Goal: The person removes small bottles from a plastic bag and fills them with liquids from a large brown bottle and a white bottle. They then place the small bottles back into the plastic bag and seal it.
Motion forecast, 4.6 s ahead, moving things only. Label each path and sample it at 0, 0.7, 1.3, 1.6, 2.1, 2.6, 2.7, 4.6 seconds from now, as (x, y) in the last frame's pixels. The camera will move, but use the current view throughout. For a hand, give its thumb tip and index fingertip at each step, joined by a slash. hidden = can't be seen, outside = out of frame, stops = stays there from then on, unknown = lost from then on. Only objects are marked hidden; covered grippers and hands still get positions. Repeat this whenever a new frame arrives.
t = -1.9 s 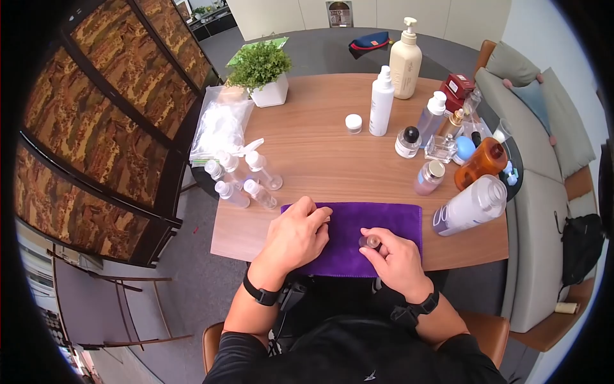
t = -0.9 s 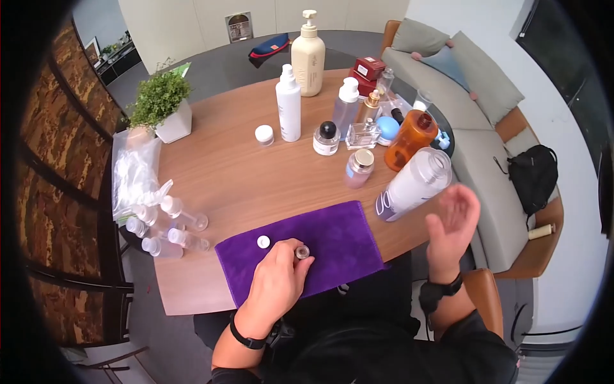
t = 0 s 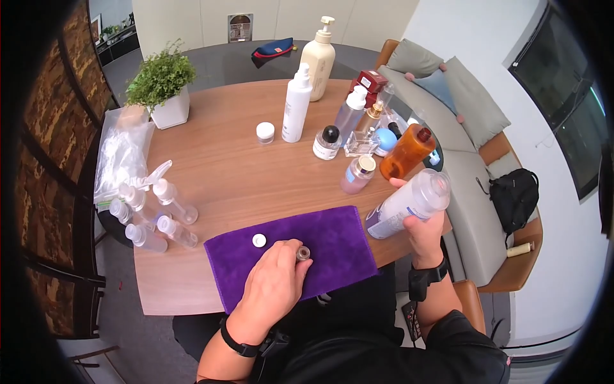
large translucent white bottle: (409, 204) (408, 208) (347, 235) (341, 237) stops
right hand: (395, 220)/(416, 175) (383, 226)/(409, 174) (350, 253)/(336, 213) (346, 251)/(329, 217) stops

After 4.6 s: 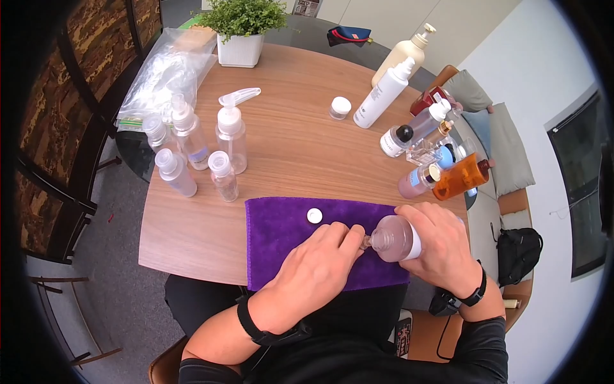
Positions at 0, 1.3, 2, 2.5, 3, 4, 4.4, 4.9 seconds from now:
small glass vial: hidden (365, 243) (365, 241) (365, 241) (360, 241) (352, 241) (340, 238) (356, 245)
large translucent white bottle: (399, 238) (400, 239) (400, 239) (400, 239) (399, 238) (465, 217) stops
right hand: (399, 253)/(400, 212) (401, 254)/(400, 214) (405, 255)/(400, 213) (402, 253)/(400, 213) (403, 254)/(399, 214) (448, 220)/(473, 192) (446, 230)/(478, 193) (359, 258)/(375, 223)

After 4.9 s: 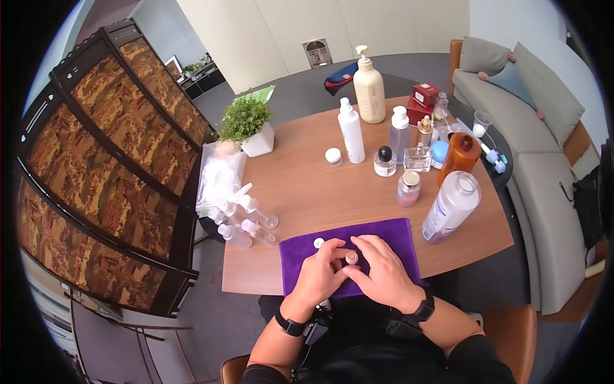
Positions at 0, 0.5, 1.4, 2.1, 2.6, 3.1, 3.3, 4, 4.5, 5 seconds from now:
small glass vial: (351, 258) (351, 262) hidden (350, 263) (358, 233) (366, 201) (384, 193) (390, 196) stops
small gold cap: (319, 243) (319, 244) hidden (346, 259) (356, 229) (365, 196) (386, 188) stops
small clear plastic bottle: (261, 234) (261, 234) (261, 234) (261, 234) (261, 234) (261, 234) (261, 234) (261, 234) (263, 233) (363, 266)
small translucent plastic cap: (248, 226) (248, 226) (248, 226) (248, 226) (248, 226) (248, 226) (248, 226) (248, 226) (296, 242) (359, 259)
left hand: (352, 266)/(340, 242) (324, 253)/(314, 239) (354, 268)/(356, 252) (355, 276)/(357, 239) (352, 268)/(357, 253) (373, 209)/(370, 178) (387, 200)/(387, 166) (274, 244)/(252, 224) (262, 235)/(248, 217) (361, 268)/(358, 248)
right hand: (348, 267)/(355, 239) (345, 268)/(351, 254) (351, 267)/(351, 253) (352, 267)/(352, 249) (352, 267)/(351, 248) (384, 273)/(389, 255) (386, 274)/(390, 260) (384, 274)/(386, 259) (385, 274)/(389, 258) (356, 269)/(360, 252)

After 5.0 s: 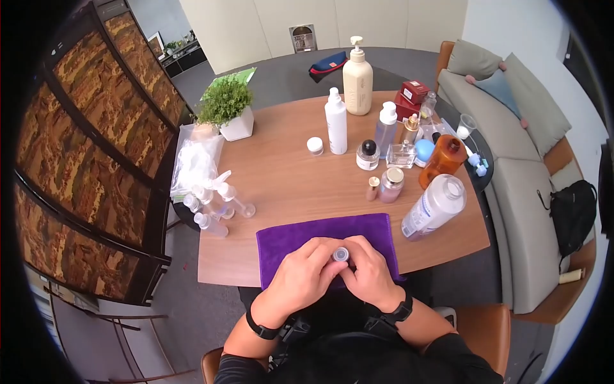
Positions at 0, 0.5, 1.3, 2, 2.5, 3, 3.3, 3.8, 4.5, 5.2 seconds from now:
large translucent white bottle: (435, 206) (435, 206) (435, 206) (423, 218) (371, 234) (357, 235) (356, 234) (350, 234) stops
small clear plastic bottle: (342, 260) (340, 256) (319, 243) (326, 246) (328, 246) stops
small translucent plastic cap: (341, 254) (297, 239) stops
left hand: (342, 263)/(340, 243) (297, 247)/(292, 227) (322, 254)/(317, 236) (324, 255)/(317, 235) (322, 259)/(313, 237) stops
right hand: (336, 263)/(340, 246) (329, 266)/(335, 248) (427, 240)/(471, 216) (395, 229)/(426, 190) (364, 245)/(365, 208) (352, 243)/(346, 213) (351, 242)/(345, 214) (352, 236)/(337, 210) stops

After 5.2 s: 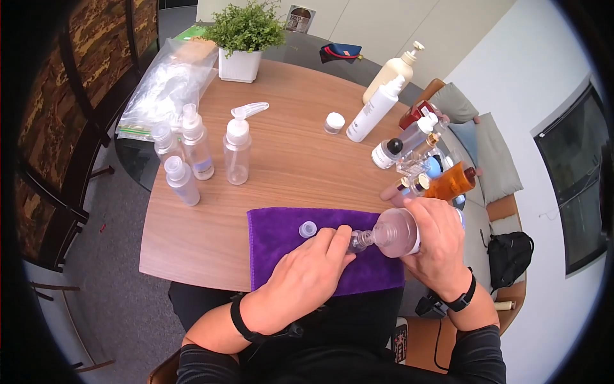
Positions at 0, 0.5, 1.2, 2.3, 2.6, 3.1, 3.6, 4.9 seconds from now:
large translucent white bottle: (400, 232) (400, 232) (400, 233) (400, 233) (400, 233) (401, 233) (400, 232) (460, 221)
small clear plastic bottle: (357, 241) (358, 241) (359, 241) (358, 242) (358, 241) (358, 242) (358, 242) (343, 245)

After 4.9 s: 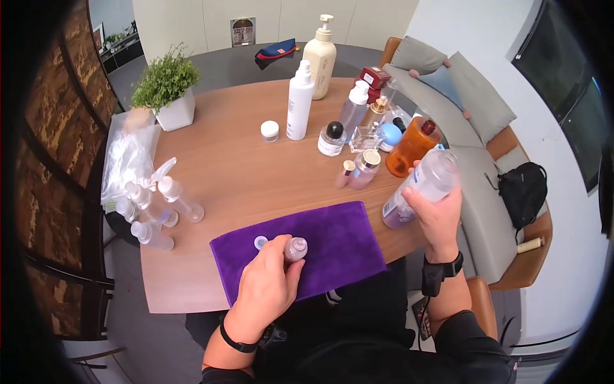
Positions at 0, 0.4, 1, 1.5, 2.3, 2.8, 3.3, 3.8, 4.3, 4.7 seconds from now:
small clear plastic bottle: (295, 251) (295, 249) (300, 252) (312, 255) (308, 261) (321, 254) (335, 247) (346, 173) (332, 164) (332, 167)
small translucent plastic cap: (261, 243) (261, 243) (261, 243) (264, 242) (294, 259) (306, 228) (318, 195) (329, 163) (331, 156) (333, 150)
left hand: (299, 262)/(289, 236) (303, 260)/(290, 238) (309, 273)/(293, 244) (267, 251)/(266, 228) (315, 271)/(326, 237) (314, 273)/(343, 258) (333, 257)/(343, 238) (329, 170)/(333, 154) (331, 178)/(331, 141) (193, 200)/(171, 157)
right hand: (405, 189)/(427, 156) (401, 202)/(433, 160) (300, 271)/(301, 237) (307, 271)/(311, 244) (308, 273)/(310, 250) (314, 272)/(315, 251) (318, 266)/(323, 242) (329, 261)/(347, 221) (320, 266)/(326, 240) (319, 265)/(323, 245)

